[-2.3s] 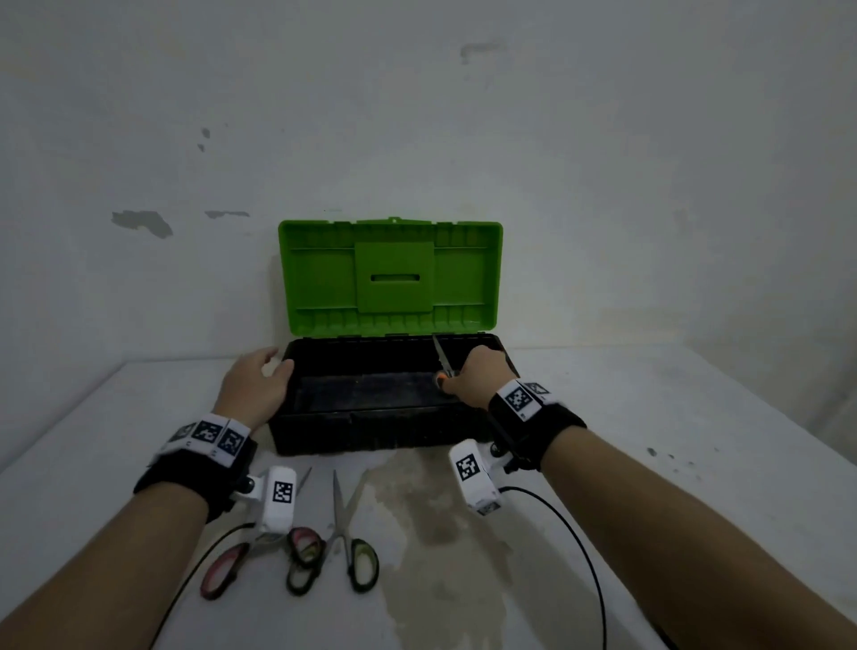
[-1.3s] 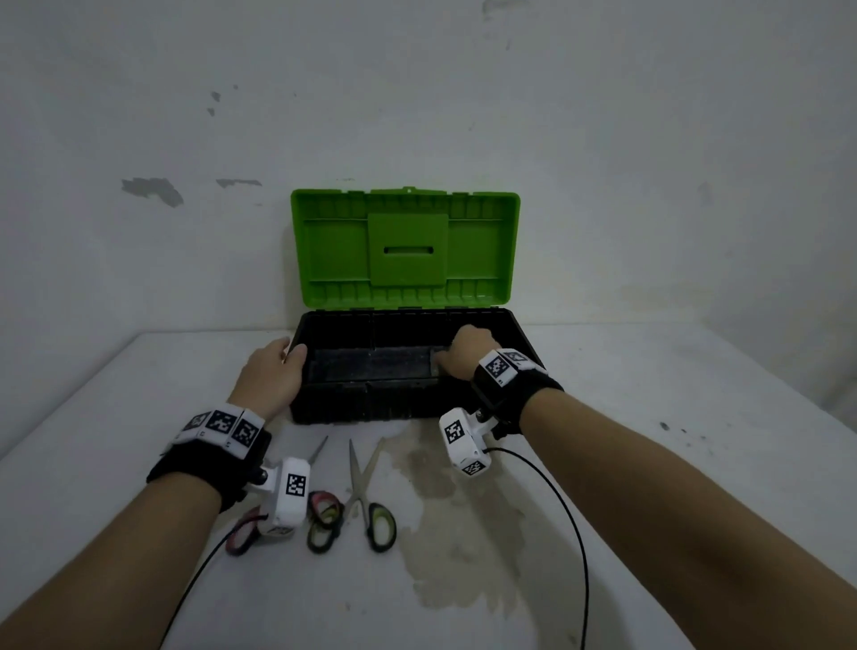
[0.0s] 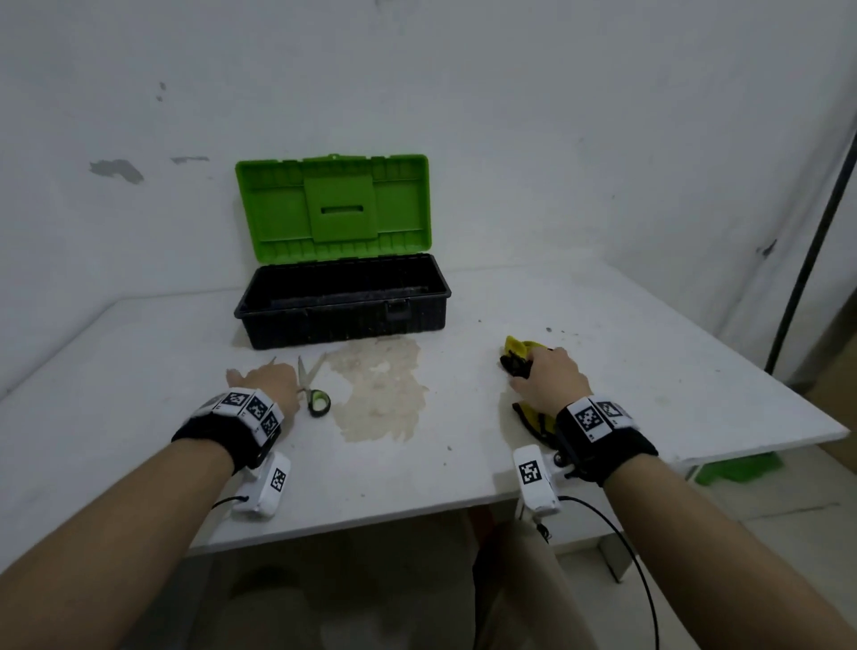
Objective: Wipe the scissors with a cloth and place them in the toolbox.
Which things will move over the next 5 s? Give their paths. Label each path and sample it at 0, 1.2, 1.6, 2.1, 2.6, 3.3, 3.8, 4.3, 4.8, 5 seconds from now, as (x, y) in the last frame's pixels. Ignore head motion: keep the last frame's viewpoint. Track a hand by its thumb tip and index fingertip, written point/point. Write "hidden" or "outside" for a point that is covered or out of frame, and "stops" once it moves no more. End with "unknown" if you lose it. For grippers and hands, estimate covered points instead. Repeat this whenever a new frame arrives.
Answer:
green and black handled scissors: (308, 389) (341, 323) (404, 354) (400, 369) (400, 362) (416, 372) (425, 375) stops
yellow cloth with black trim: (525, 379) (514, 358) (489, 371) (472, 384) (469, 384) (463, 380) (464, 381) (451, 372) (450, 374) (476, 377)
left hand: (286, 400)/(283, 403) (333, 330)/(333, 341) (397, 359)/(397, 373) (404, 374)/(397, 389) (402, 365)/(397, 381) (427, 382)/(411, 393) (440, 385)/(415, 395) (443, 387)/(413, 399) stops
right hand: (517, 380)/(533, 367) (520, 325)/(523, 326) (470, 334)/(476, 337) (463, 360)/(449, 354) (453, 358)/(456, 346) (447, 372)/(445, 362) (448, 359)/(444, 352) (444, 362)/(439, 355) (441, 363)/(438, 352) (456, 334)/(456, 329)

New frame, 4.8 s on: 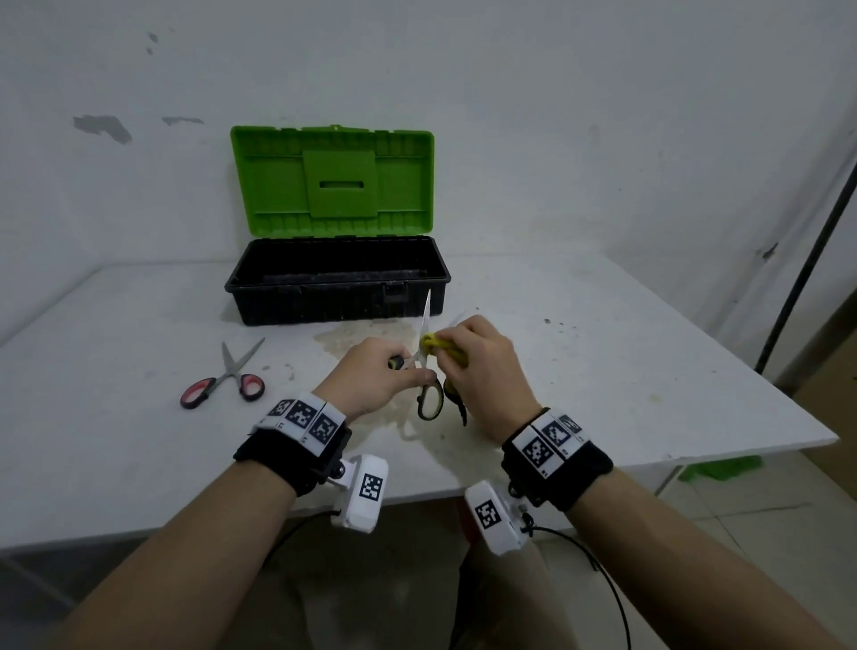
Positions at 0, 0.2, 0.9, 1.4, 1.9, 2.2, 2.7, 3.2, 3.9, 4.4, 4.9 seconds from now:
green and black handled scissors: (423, 358) (419, 362) (409, 361) (412, 353) (410, 354) (403, 337) (390, 336) stops
yellow cloth with black trim: (449, 362) (475, 366) (460, 359) (462, 356) (469, 353) (481, 353) (477, 362) (442, 355) (456, 344) stops
left hand: (439, 371)/(404, 380) (434, 374)/(404, 385) (424, 374)/(394, 384) (427, 365)/(400, 375) (424, 368)/(397, 378) (394, 351)/(393, 350) (384, 320)/(383, 321) (379, 314)/(379, 327) (380, 321)/(383, 337) stops
right hand: (440, 350)/(436, 339) (456, 320)/(457, 315) (443, 323)/(443, 317) (446, 319)/(446, 313) (450, 312)/(450, 307) (464, 297)/(462, 293) (450, 306)/(449, 301) (424, 327)/(419, 314) (439, 299)/(437, 293) (445, 292)/(444, 288) (437, 295)/(437, 289)

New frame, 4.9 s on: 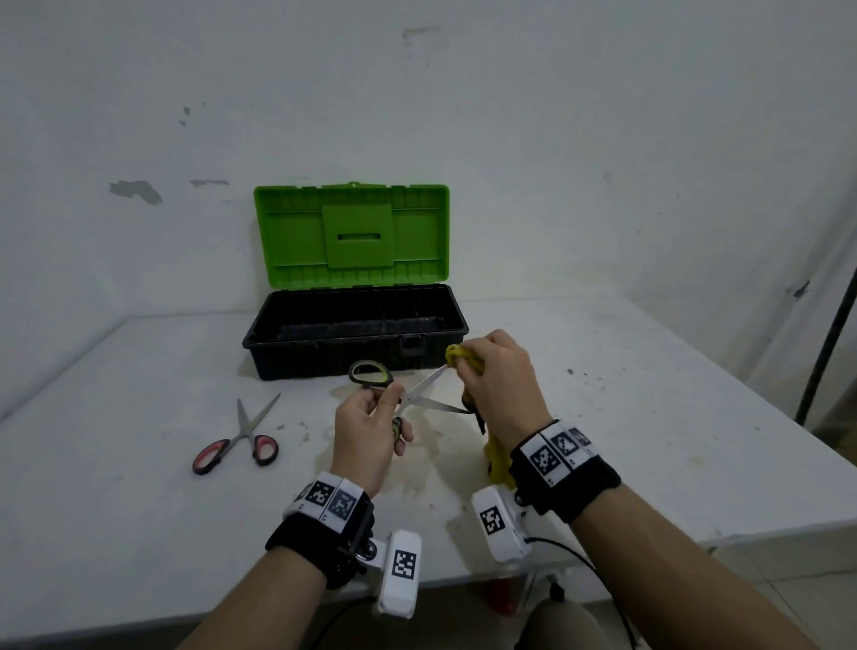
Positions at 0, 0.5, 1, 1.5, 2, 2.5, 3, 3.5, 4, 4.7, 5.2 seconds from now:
yellow cloth with black trim: (481, 413) (485, 428) (480, 439) (472, 445) (489, 443) (454, 480) (456, 485) (459, 487) (471, 483) stops
left hand: (397, 385)/(400, 403) (402, 384)/(407, 402) (401, 387)/(407, 404) (407, 384)/(412, 402) (375, 371)/(403, 388) (382, 379)/(412, 390) (387, 384)/(415, 382) (382, 382)/(413, 384) (384, 380)/(413, 395) (392, 382)/(422, 397) (392, 378)/(423, 393)
right hand: (457, 356)/(456, 349) (458, 358)/(457, 353) (454, 368)/(453, 363) (440, 374)/(440, 369) (462, 357)/(463, 355) (413, 402)/(409, 396) (407, 404)/(409, 403) (411, 401)/(410, 398) (430, 404)/(429, 402) (425, 412)/(426, 405) (426, 402)/(424, 395)

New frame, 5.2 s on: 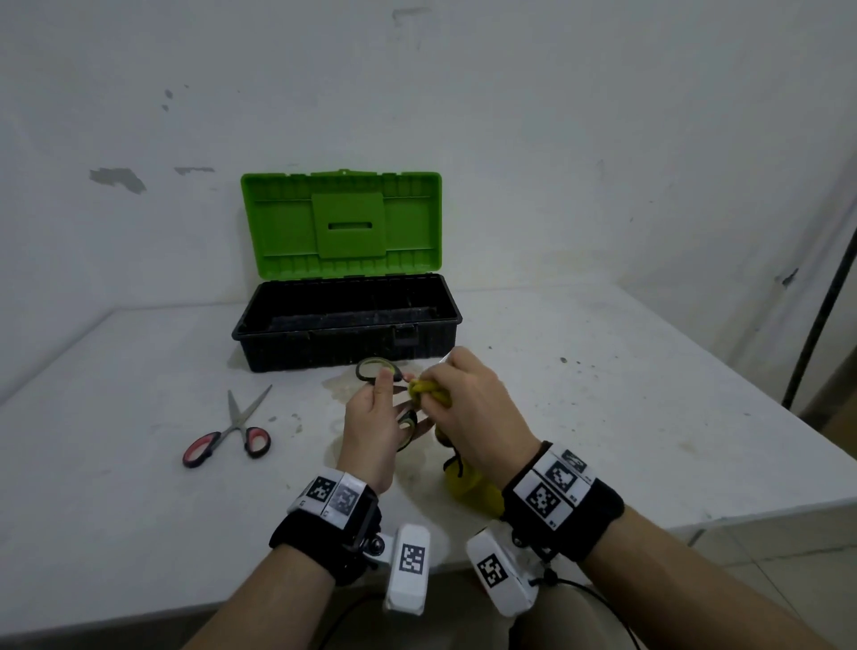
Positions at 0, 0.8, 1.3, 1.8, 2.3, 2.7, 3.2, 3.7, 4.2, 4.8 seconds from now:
green and black handled scissors: (403, 395) (407, 396) (407, 395) (409, 394) (410, 399) (419, 405) stops
yellow cloth with black trim: (465, 472) (461, 475) (487, 434) (489, 438) (477, 450) (477, 471) (487, 454) (487, 453) (488, 457) (473, 459)
left hand: (385, 367)/(416, 382) (396, 370)/(427, 382) (395, 372)/(402, 406) (406, 390)/(396, 395) (407, 394)/(404, 406) (413, 402)/(410, 414) (415, 399)/(406, 412) (417, 399)/(408, 411) (413, 399)/(404, 411) (419, 398)/(418, 404)
right hand: (419, 391)/(418, 384) (418, 388)/(419, 388) (484, 343)/(479, 340) (487, 374)/(472, 381) (454, 375)/(438, 367) (427, 410)/(421, 399) (439, 387)/(434, 371) (440, 376)/(438, 364) (443, 386)/(438, 373) (432, 402)/(429, 387)

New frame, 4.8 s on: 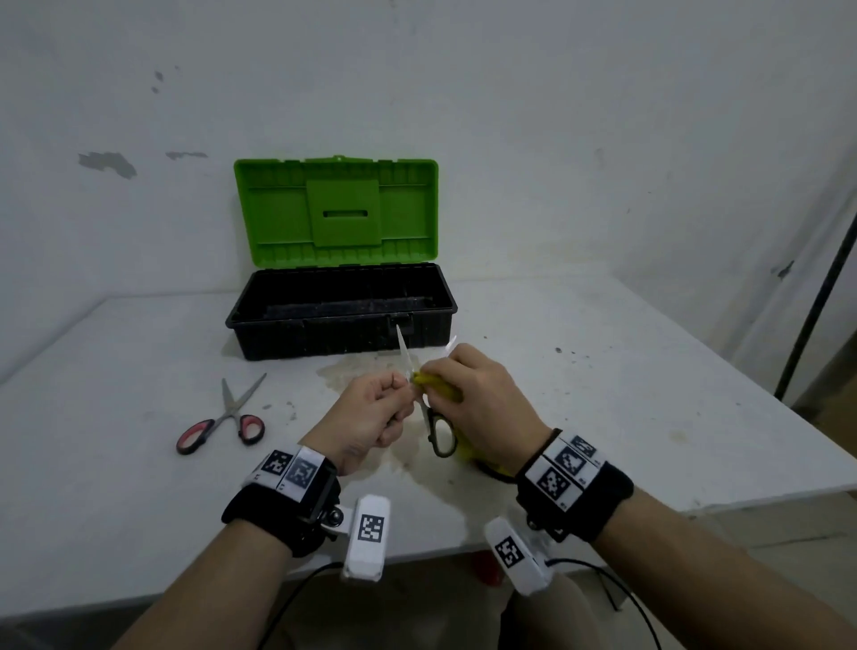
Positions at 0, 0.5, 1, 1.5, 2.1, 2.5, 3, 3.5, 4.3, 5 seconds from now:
green and black handled scissors: (418, 394) (422, 399) (423, 401) (422, 402) (417, 381) (409, 381) (394, 381) stops
yellow cloth with black trim: (466, 446) (471, 444) (465, 445) (477, 439) (474, 433) (467, 436) (453, 434) (483, 408) (452, 442) (477, 411)
left hand: (413, 386)/(412, 392) (419, 394)/(413, 409) (419, 396)/(413, 410) (411, 412)/(414, 411) (401, 369)/(383, 356) (399, 365)/(404, 370) (386, 354)/(400, 372) (386, 358)/(393, 381) (394, 362)/(401, 386) (388, 362)/(392, 385)
right hand: (426, 389)/(423, 375) (431, 379)/(426, 370) (424, 388)/(422, 380) (437, 375)/(432, 367) (440, 370)/(435, 358) (432, 372)/(427, 362) (411, 377)/(412, 363) (453, 329)/(453, 317) (416, 373)/(419, 363) (456, 333)/(454, 327)

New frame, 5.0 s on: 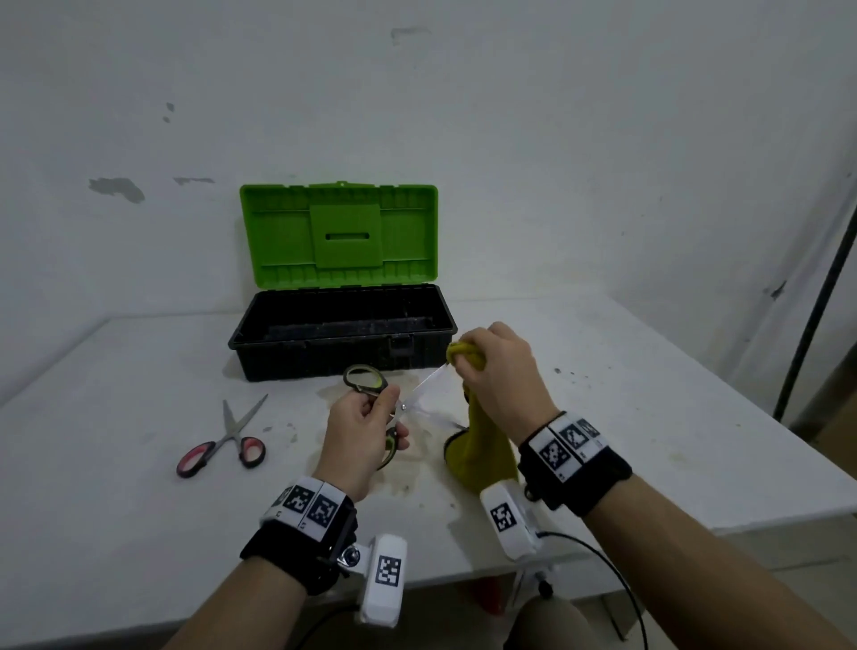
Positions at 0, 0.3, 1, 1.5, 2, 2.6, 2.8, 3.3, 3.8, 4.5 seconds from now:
green and black handled scissors: (400, 406) (399, 410) (406, 412) (405, 413) (390, 418) (386, 419) (382, 413) (390, 415) stops
yellow cloth with black trim: (478, 433) (456, 477) (456, 463) (457, 472) (435, 475) (439, 479) (425, 474) (446, 469) (442, 484) (453, 478)
left hand: (390, 384)/(394, 407) (398, 384)/(410, 407) (398, 387)/(405, 410) (400, 387)/(410, 410) (386, 391)/(407, 398) (379, 389)/(406, 392) (377, 381)/(408, 389) (367, 380)/(394, 383) (378, 380)/(409, 390) (367, 379)/(396, 383)
right hand: (457, 356)/(455, 349) (415, 401)/(416, 397) (429, 382)/(429, 379) (422, 392)/(423, 387) (397, 405)/(396, 399) (394, 415)/(392, 410) (383, 413)/(384, 404) (402, 398)/(407, 398) (392, 438)/(390, 431) (414, 409)/(414, 403)

